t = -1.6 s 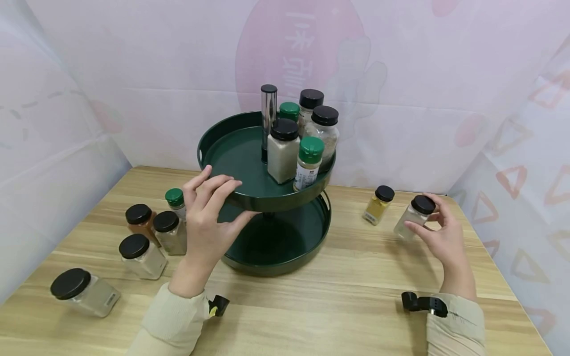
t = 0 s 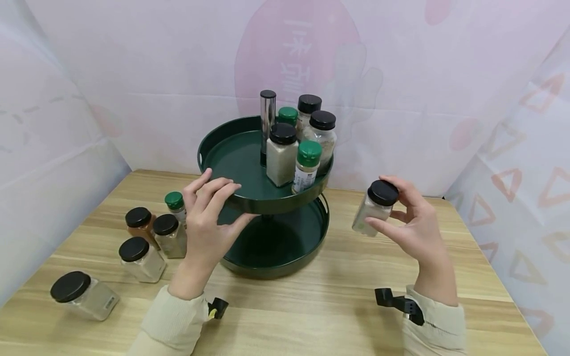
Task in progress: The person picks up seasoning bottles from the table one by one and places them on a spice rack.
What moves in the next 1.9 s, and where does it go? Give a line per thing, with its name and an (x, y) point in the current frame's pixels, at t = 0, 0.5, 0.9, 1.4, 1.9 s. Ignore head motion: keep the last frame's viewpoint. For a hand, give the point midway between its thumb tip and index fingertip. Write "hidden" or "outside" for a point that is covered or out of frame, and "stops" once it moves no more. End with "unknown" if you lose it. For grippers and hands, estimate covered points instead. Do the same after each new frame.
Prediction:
black-lidded jar of gray seasoning: (375, 208) (361, 214) (349, 224) stops
green two-tier rotating spice rack: (266, 191) (262, 190) (255, 189) stops
left hand: (240, 197) (242, 198) (244, 197) (214, 184) (206, 172)
right hand: (367, 201) (353, 208) (341, 216) stops

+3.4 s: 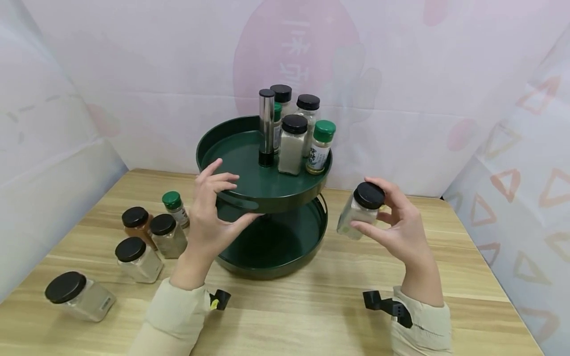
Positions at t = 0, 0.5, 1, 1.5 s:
black-lidded jar of gray seasoning: (361, 210) (367, 194) (360, 162) (314, 143)
right hand: (352, 203) (358, 185) (351, 154) (304, 134)

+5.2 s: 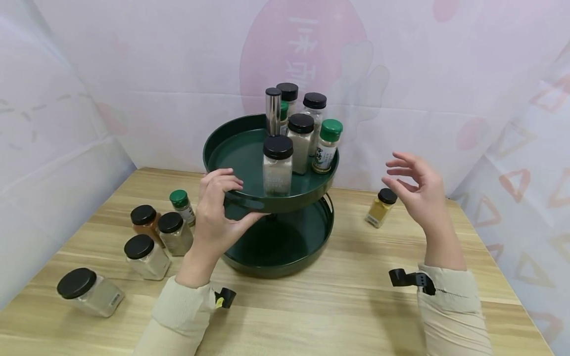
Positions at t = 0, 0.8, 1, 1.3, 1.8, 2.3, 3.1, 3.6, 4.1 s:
black-lidded jar of yellow seasoning: (380, 208) (380, 208) (380, 208) (380, 207) (380, 207) (381, 209) (386, 194) (385, 182) (380, 168)
right hand: (379, 167) (379, 193) (378, 196) (372, 200) (370, 202) (372, 203) (376, 188) (377, 178) (372, 165)

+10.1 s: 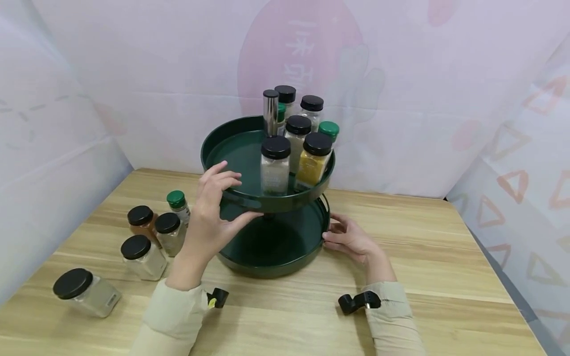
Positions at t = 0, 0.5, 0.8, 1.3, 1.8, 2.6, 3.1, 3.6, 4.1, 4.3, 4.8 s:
black-lidded jar of beige seasoning: (87, 293) (87, 293) (87, 293) (87, 293) (87, 293) (98, 290) (100, 288) (121, 282) (145, 272) (156, 266) (198, 241)
left hand: (241, 198) (208, 196) (173, 198) (86, 227) (92, 260) (85, 282) (90, 279) (108, 272) (137, 266) (149, 263) (193, 240)

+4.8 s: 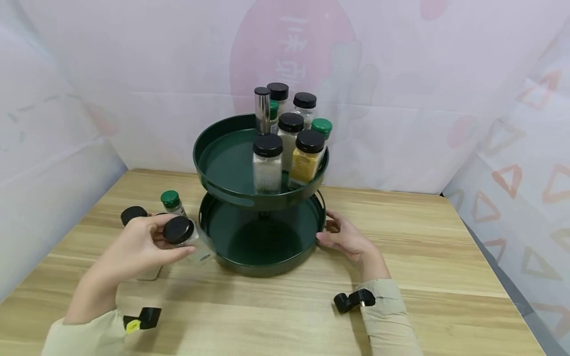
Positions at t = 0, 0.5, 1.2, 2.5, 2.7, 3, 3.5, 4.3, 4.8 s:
black-lidded jar of beige seasoning: (189, 241) (231, 233) (274, 241) (282, 242) stops
left hand: (186, 241) (227, 231) (269, 244) (279, 244) (269, 239) (244, 231) (173, 221) (124, 237) (129, 249)

